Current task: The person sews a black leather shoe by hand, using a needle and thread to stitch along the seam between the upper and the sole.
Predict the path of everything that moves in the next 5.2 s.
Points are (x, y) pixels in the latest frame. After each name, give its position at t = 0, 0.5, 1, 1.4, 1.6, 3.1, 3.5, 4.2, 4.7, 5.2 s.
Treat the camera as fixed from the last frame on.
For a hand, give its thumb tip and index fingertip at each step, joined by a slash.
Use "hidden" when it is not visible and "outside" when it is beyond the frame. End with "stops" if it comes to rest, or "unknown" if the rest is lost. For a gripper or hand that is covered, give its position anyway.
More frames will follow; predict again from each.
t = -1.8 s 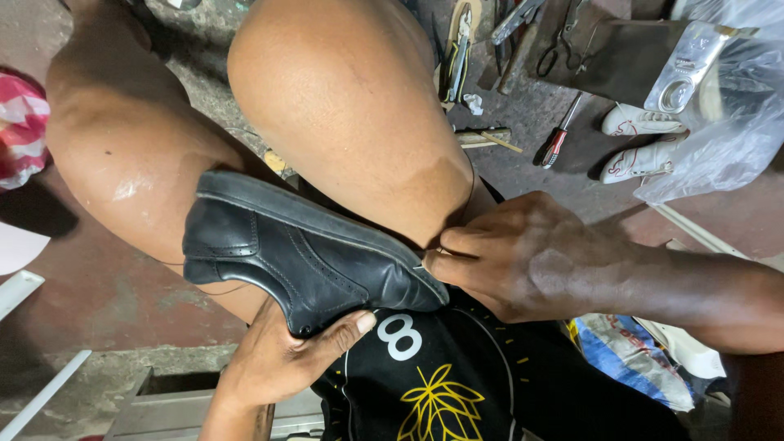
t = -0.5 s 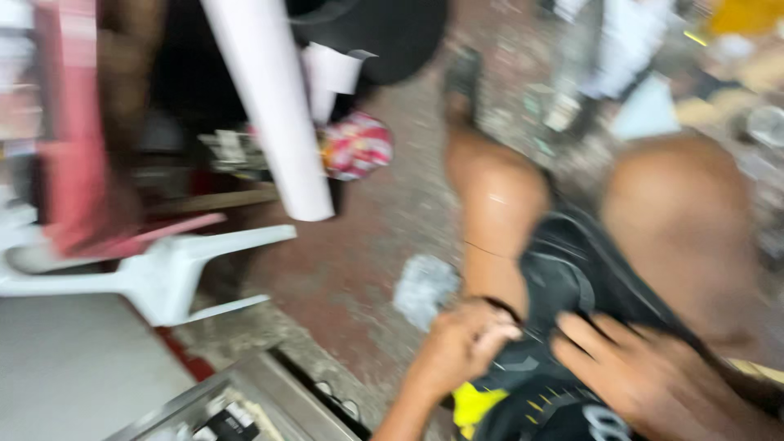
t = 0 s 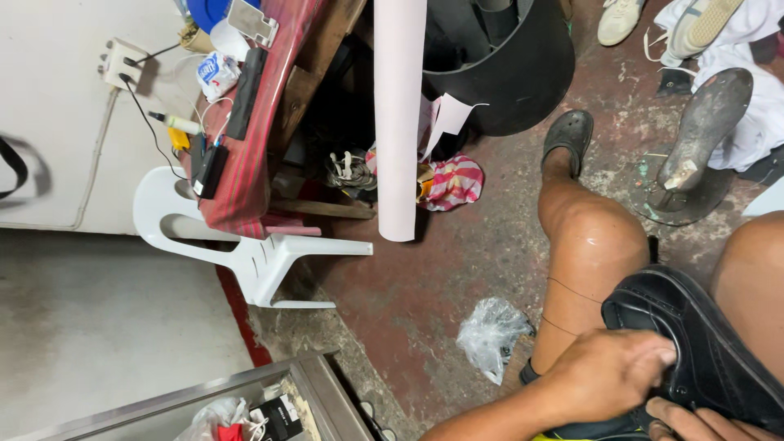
black leather shoe: (698, 349) (685, 379) (622, 341) (617, 329) (620, 327) (687, 303) (683, 304) (689, 303) (673, 299) (670, 300)
stitching awl with wooden handle: hidden hidden (754, 405) (743, 400) hidden outside outside outside outside outside
black sewing thread: (566, 306) (557, 309) (514, 276) (518, 280) (524, 275) outside outside (783, 430) (759, 398) (772, 397)
left hand: (661, 364)/(660, 371) (635, 372)/(623, 368) (614, 359)/(633, 328) (620, 360)/(633, 332) (620, 358)/(638, 333) outside outside (773, 398)/outside (778, 425)/outside outside

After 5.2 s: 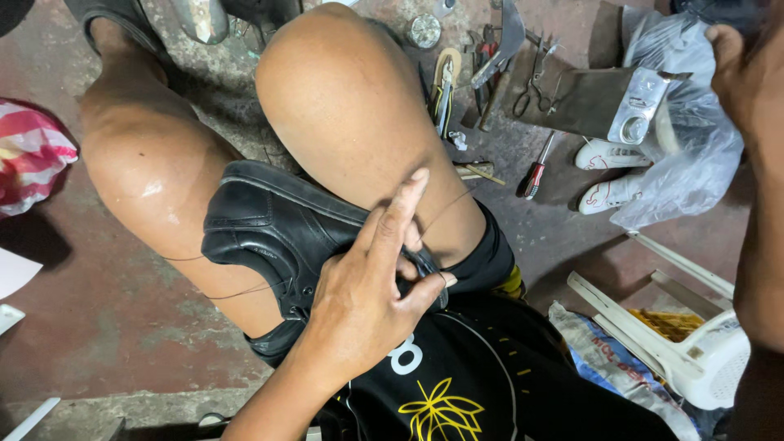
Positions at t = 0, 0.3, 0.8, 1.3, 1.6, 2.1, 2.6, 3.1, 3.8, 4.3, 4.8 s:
black leather shoe: (300, 239) (309, 231) (320, 250) (319, 248) (321, 243) (333, 235) (326, 249) (328, 245) (320, 242) (325, 241) (330, 243)
stitching awl with wooden handle: (484, 247) (493, 248) (462, 263) (449, 256) (452, 255) (457, 256) (466, 246) (493, 240) (420, 223) (434, 238) (422, 259)
black sewing thread: (447, 211) (458, 220) (195, 265) (247, 270) (190, 275) (178, 257) (195, 264) (201, 257) (194, 262) (210, 249) (210, 249)
left hand: (448, 285)/(416, 167) (449, 276)/(419, 164) (263, 319)/(243, 298) (255, 309)/(247, 297) (176, 307)/(148, 322) (278, 288)/(276, 278) (283, 289)/(277, 286) (280, 280)/(277, 275) (303, 309)/(311, 266) (346, 272)/(349, 261) (342, 283)/(348, 266)
right hand: (703, 48)/(725, 29) (504, 251)/(484, 217) (438, 302)/(428, 239) (409, 291)/(409, 237) (408, 283)/(413, 238) (413, 283)/(415, 231) (450, 307)/(429, 213) (457, 255)/(465, 252) (395, 227)/(409, 245) (471, 256)/(448, 230) (462, 276)/(429, 251)

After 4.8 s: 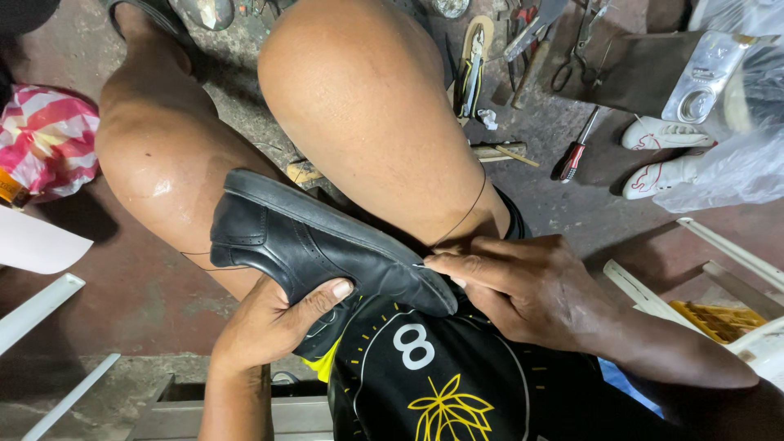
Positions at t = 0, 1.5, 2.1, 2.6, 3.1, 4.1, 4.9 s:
black leather shoe: (331, 245) (318, 242) (327, 259) (343, 251) (347, 258) (327, 246) (335, 244)
stitching awl with wooden handle: (426, 265) (415, 259) (441, 253) (450, 248) (463, 257) (416, 258) (453, 238)
black sewing thread: (202, 260) (202, 260) (204, 305) (230, 309) (237, 302) (206, 279) (213, 286)
left hand: (344, 287)/(351, 268) (361, 300)/(365, 279) (215, 328)/(203, 312) (129, 340)/(115, 336) (235, 343)/(236, 336) (333, 273)/(329, 233) (340, 273)/(333, 235)
right hand: (469, 281)/(433, 257) (437, 266)/(433, 253) (425, 265)/(426, 259) (431, 267)/(434, 258) (448, 270)/(434, 261) (444, 266)/(430, 256) (435, 265)/(481, 229)

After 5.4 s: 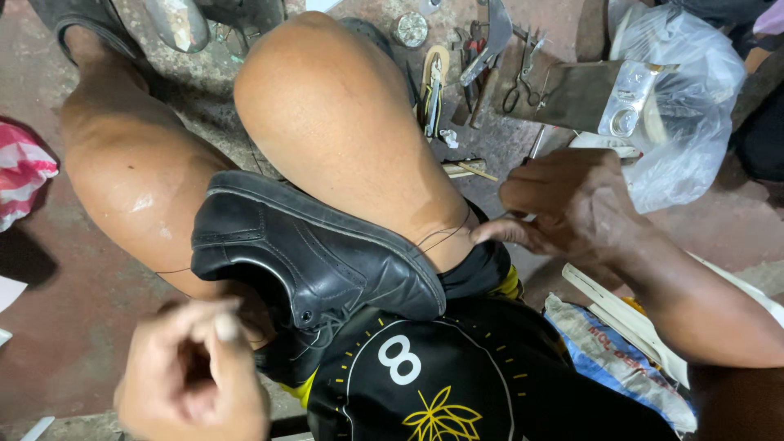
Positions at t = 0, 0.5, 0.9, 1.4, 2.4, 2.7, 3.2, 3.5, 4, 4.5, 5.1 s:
black leather shoe: (316, 257) (302, 247) (295, 253) (267, 295) (281, 310) (334, 316) (342, 261) (332, 257) (317, 282) (312, 289) (312, 281)
stitching awl with wooden handle: (514, 217) (471, 225) (443, 265) (469, 283) (483, 270) (488, 266) (463, 259) (462, 256) (460, 258) (457, 269) (443, 256)
black sewing thread: (443, 235) (447, 239) (412, 260) (190, 372) (421, 230) (369, 254) (280, 293) (234, 283) (160, 270) (144, 285) (221, 311)
left hand: (258, 303)/(253, 294) (438, 258)/(438, 242) (400, 262)/(398, 238) (407, 322)/(401, 242) (444, 335)/(394, 235) (276, 333)/(273, 319) (300, 300)/(271, 317) (130, 299)/(128, 343) (282, 312)/(282, 287) (268, 323)/(254, 325) (141, 339)/(145, 320)
right hand: (481, 240)/(541, 210) (466, 259)/(497, 227) (447, 278)/(446, 260) (435, 311)/(434, 305) (456, 287)/(442, 264) (474, 286)/(448, 247) (412, 301)/(413, 236) (413, 293)/(414, 240) (416, 296)/(418, 237) (452, 331)/(422, 225) (417, 311)/(425, 240)

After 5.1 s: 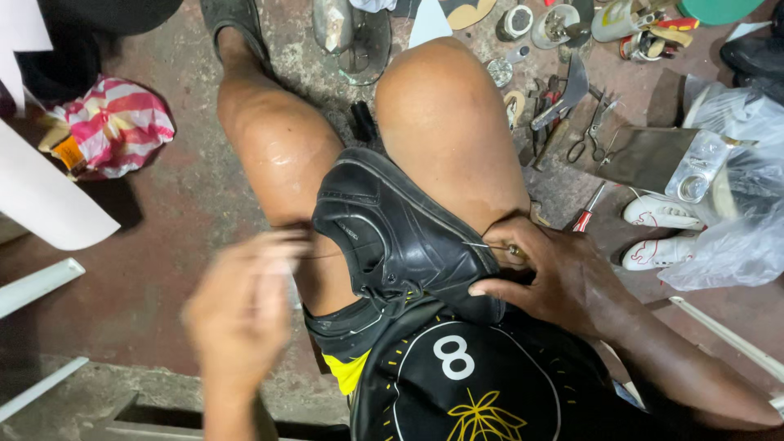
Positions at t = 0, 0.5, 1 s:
black leather shoe: (407, 239) (408, 233) (418, 213)
stitching awl with wooden handle: (508, 250) (533, 247) (544, 229)
black sewing thread: (321, 255) (298, 218) (304, 211)
left hand: (271, 254)/(277, 241) (367, 262)/(355, 257) (368, 264)/(368, 244)
right hand: (477, 293)/(493, 235) (512, 259)/(517, 253) (552, 207)/(536, 223)

